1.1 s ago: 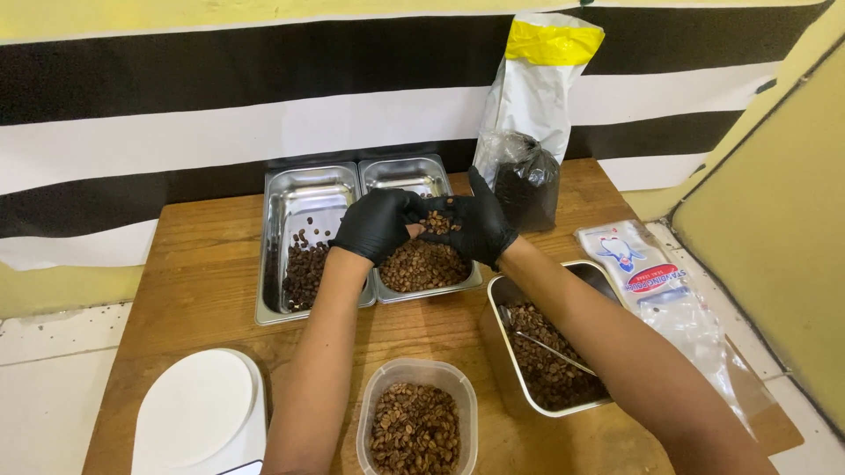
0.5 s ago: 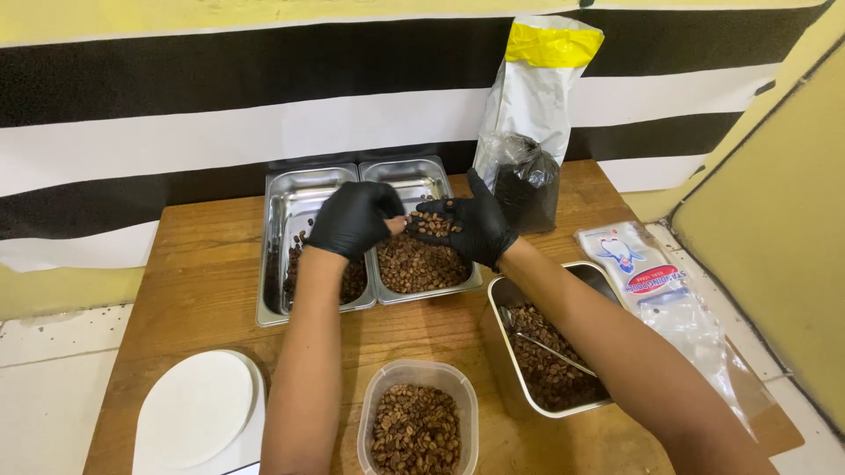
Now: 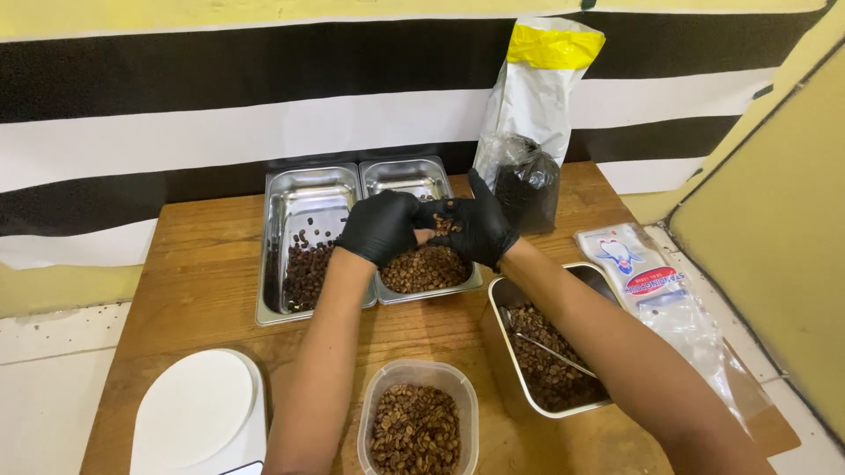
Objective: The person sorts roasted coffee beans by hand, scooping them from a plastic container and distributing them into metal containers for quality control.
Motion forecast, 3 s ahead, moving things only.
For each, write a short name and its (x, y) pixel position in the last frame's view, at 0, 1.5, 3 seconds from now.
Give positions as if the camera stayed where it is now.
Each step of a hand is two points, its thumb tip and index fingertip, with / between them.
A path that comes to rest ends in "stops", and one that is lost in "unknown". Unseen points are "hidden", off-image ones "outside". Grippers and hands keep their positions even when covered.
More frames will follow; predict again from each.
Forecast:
left hand: (425, 234)/(421, 223) (432, 215)/(446, 207) (418, 225)/(421, 216)

